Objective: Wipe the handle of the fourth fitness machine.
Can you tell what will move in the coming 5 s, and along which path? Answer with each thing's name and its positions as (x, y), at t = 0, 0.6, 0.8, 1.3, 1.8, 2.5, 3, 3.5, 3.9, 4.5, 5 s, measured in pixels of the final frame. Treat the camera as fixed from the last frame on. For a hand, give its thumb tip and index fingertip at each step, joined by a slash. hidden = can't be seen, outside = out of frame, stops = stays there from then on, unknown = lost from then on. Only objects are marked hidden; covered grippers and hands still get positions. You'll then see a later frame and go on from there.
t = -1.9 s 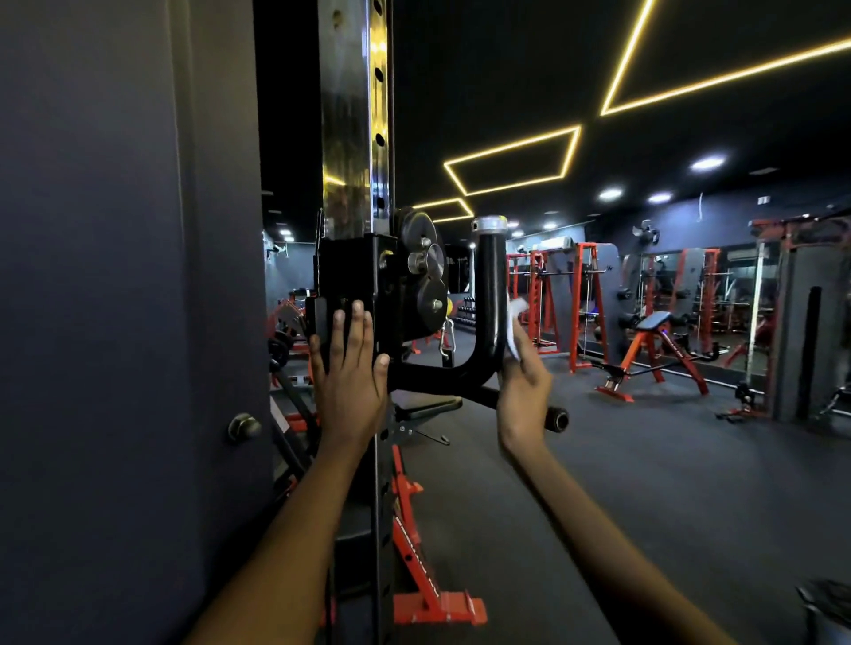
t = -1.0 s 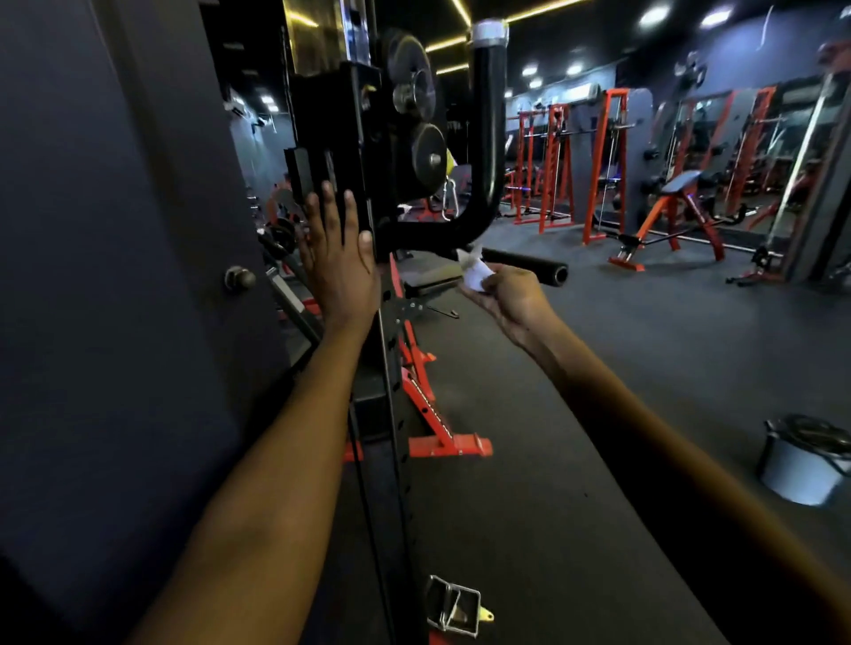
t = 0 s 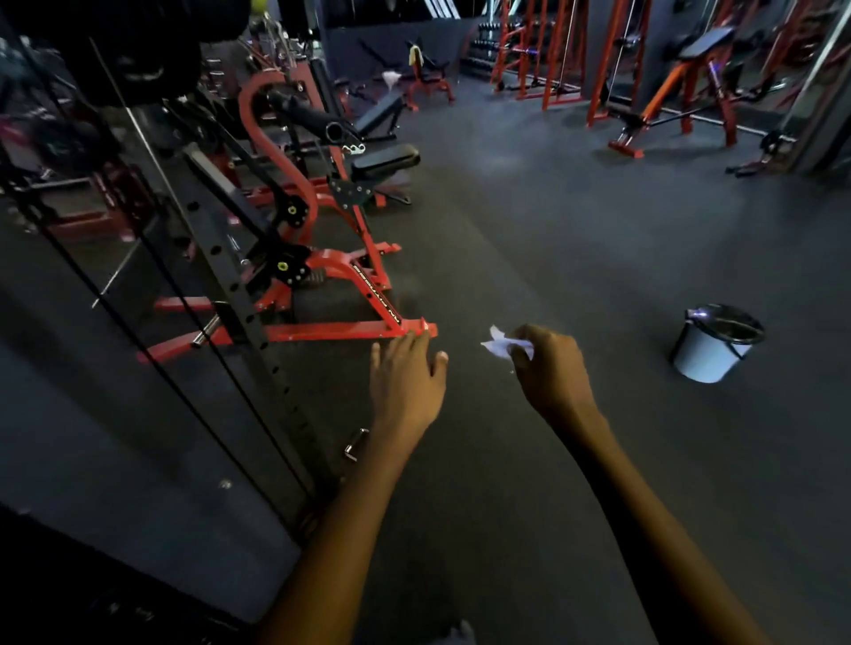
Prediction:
white cleaning wipe: (504, 346) (527, 277) (506, 246) (442, 179) (332, 90) (279, 108) (266, 95) (261, 97) (259, 98) (268, 114) (284, 135)
black straight cable bar: (295, 109) (295, 109) (295, 109) (295, 109) (308, 107) (265, 119) (253, 116) (243, 115) (246, 112) (260, 113) (280, 108)
left hand: (438, 349)/(425, 323) (485, 283)/(466, 274) (469, 258)/(448, 253) (428, 187)/(404, 161) (337, 159)/(315, 94) (298, 167)/(267, 129) (301, 141)/(255, 123) (282, 149)/(243, 131) (300, 152)/(254, 139) (309, 162)/(269, 146) (333, 159)/(284, 155)
right hand: (503, 340)/(517, 358) (534, 272)/(532, 276) (507, 240)/(506, 246) (445, 186)/(445, 180) (352, 117)/(330, 84) (309, 140)/(286, 108) (282, 121)/(260, 95) (272, 119)/(246, 102) (283, 113)/(253, 96) (287, 134)/(262, 119) (305, 164)/(283, 137)

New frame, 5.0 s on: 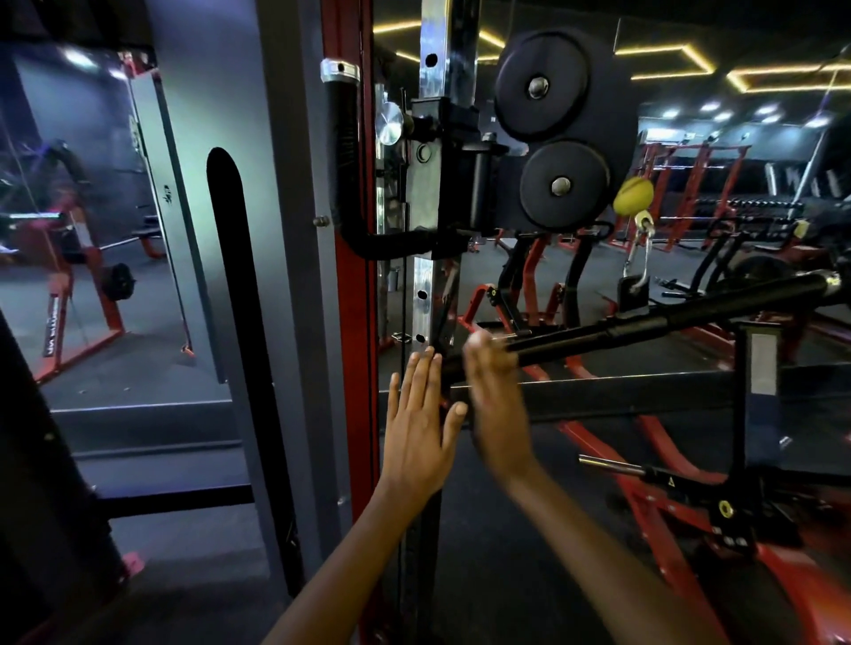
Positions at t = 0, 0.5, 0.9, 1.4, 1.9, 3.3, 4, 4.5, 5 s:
white cleaning wipe: (476, 338) (432, 352) (546, 323) (545, 321) (572, 365) (409, 414) (501, 356) (465, 354) (509, 332)
black straight cable bar: (634, 326) (634, 335) (633, 336) (634, 334) (628, 336) (597, 358) (600, 356) (623, 345) (628, 329)
left hand: (460, 397)/(436, 351) (443, 401)/(419, 356) (495, 358)/(465, 327) (493, 356)/(478, 326) (467, 376)/(450, 335) (384, 412)/(356, 361) (385, 421)/(366, 366) (410, 418)/(393, 367) (439, 395)/(417, 350)
right hand: (468, 379)/(470, 339) (429, 399)/(419, 360) (548, 370)/(542, 321) (560, 378)/(537, 325) (552, 361)/(551, 341) (398, 402)/(397, 385) (496, 383)/(503, 344) (474, 388)/(462, 355) (521, 384)/(497, 343)

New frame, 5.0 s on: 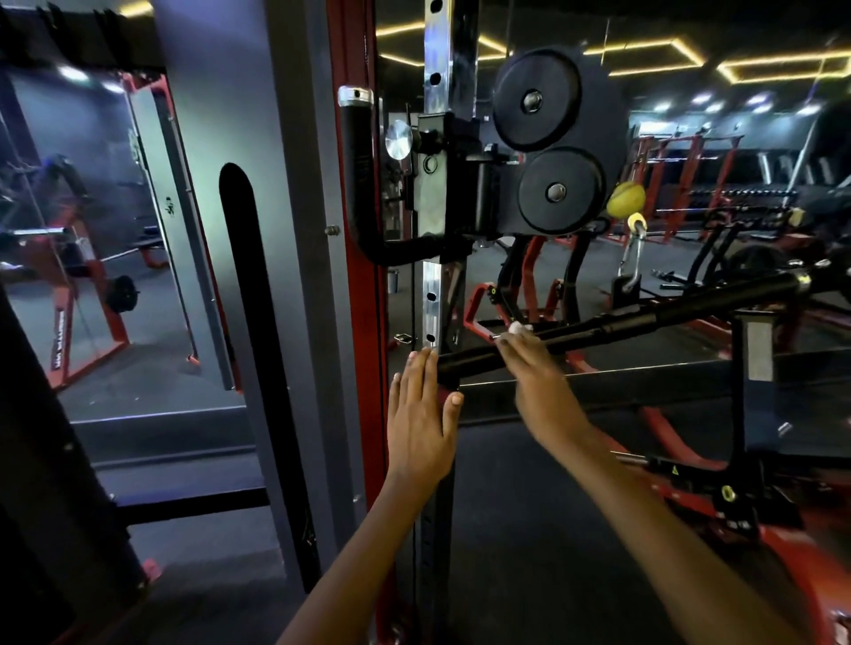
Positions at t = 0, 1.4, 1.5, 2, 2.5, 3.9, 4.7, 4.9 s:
white cleaning wipe: (516, 328) (651, 299) (671, 302) (719, 288) (723, 275) (703, 272) (674, 287) hidden
left hand: (455, 388)/(432, 349) (594, 307)/(565, 290) (576, 316)/(554, 299) (597, 316)/(569, 306) (606, 322)/(582, 308) (656, 320)/(585, 303) (625, 324)/(584, 309) (628, 324)/(588, 309)
right hand: (528, 377)/(505, 339) (649, 327)/(643, 303) (697, 330)/(674, 296) (734, 314)/(722, 284) (730, 303)/(728, 274) (709, 292)/(692, 274) (694, 314)/(668, 287) (695, 302)/(686, 274)

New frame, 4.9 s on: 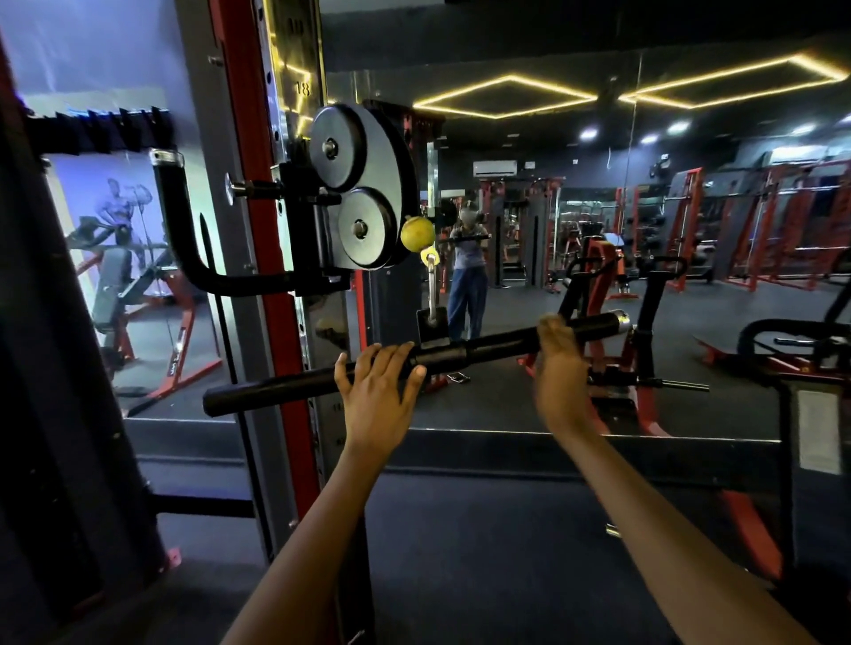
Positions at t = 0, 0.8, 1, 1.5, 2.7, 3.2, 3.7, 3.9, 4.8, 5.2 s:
white cleaning wipe: hidden hidden hidden (551, 319) (520, 316) (522, 379) (576, 340) (591, 343) (545, 344) (546, 345)
left hand: (418, 366)/(407, 348) (411, 366)/(401, 349) (414, 360)/(402, 350) (412, 364)/(398, 351) (414, 374)/(403, 346) (419, 366)/(406, 342) (432, 375)/(417, 340) (437, 376)/(423, 342) (432, 378)/(416, 346) (429, 379)/(413, 346)
right hand: (549, 349)/(543, 317) (547, 332)/(524, 315) (573, 336)/(574, 330) (515, 357)/(524, 326) (533, 339)/(510, 319) (526, 380)/(520, 367) (583, 342)/(582, 334) (583, 326)/(576, 321) (547, 334)/(538, 339) (543, 340)/(536, 336)

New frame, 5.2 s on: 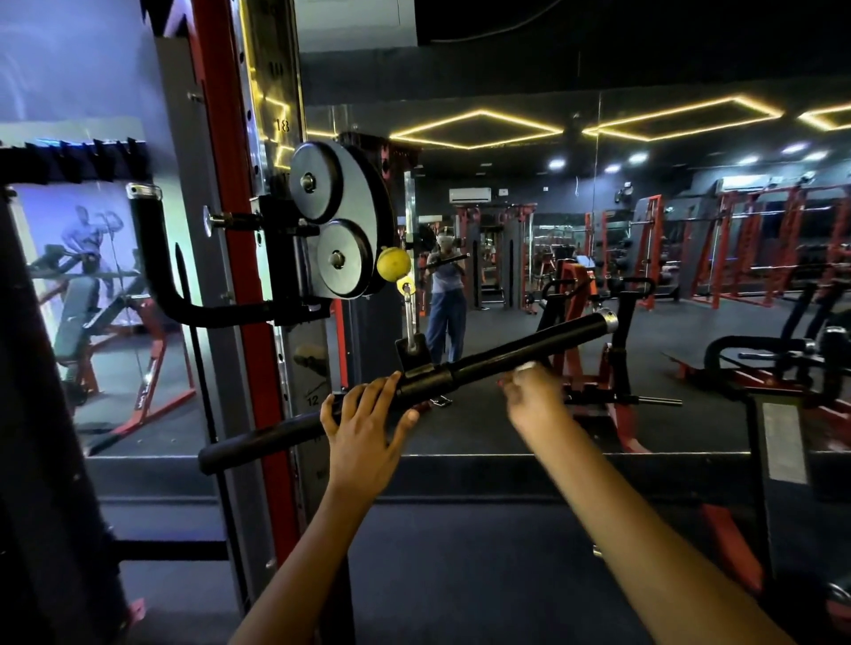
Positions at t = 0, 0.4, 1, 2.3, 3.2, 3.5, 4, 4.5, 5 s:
white cleaning wipe: (524, 368) (550, 344) (437, 357) (421, 369) hidden hidden hidden (570, 370) (475, 405)
black straight cable bar: (423, 386) (418, 387) (413, 386) (405, 388) (405, 387) (403, 385) (405, 386) (398, 386) (381, 387)
left hand: (410, 407)/(394, 373) (397, 401)/(388, 374) (389, 408)/(375, 378) (325, 402)/(318, 391) (346, 398)/(336, 399) (355, 401)/(341, 385) (367, 404)/(348, 397) (366, 399)/(342, 395) (353, 419)/(327, 400)
right hand: (521, 363)/(514, 359) (557, 383)/(563, 341) (464, 396)/(439, 364) (434, 392)/(432, 358) (447, 378)/(432, 362) (528, 369)/(511, 362) (564, 368)/(567, 356) (583, 362)/(581, 377) (469, 403)/(467, 393)

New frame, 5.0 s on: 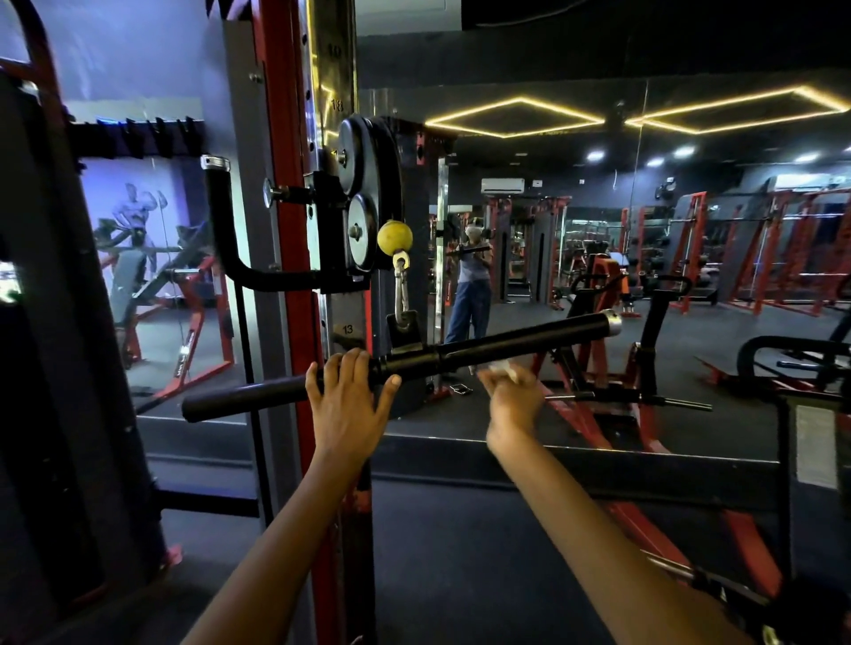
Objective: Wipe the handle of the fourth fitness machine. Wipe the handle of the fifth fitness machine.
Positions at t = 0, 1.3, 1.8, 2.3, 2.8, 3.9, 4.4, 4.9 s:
white cleaning wipe: (505, 372) (443, 395) outside outside outside outside outside outside
left hand: (394, 375)/(369, 360) (332, 396)/(312, 353) (515, 641)/(512, 592) outside (814, 634)/(784, 609) (825, 404)/(816, 393) (830, 389)/(814, 401) (826, 398)/(812, 400)
right hand: (499, 371)/(498, 361) (450, 413)/(449, 387) outside outside outside outside outside outside

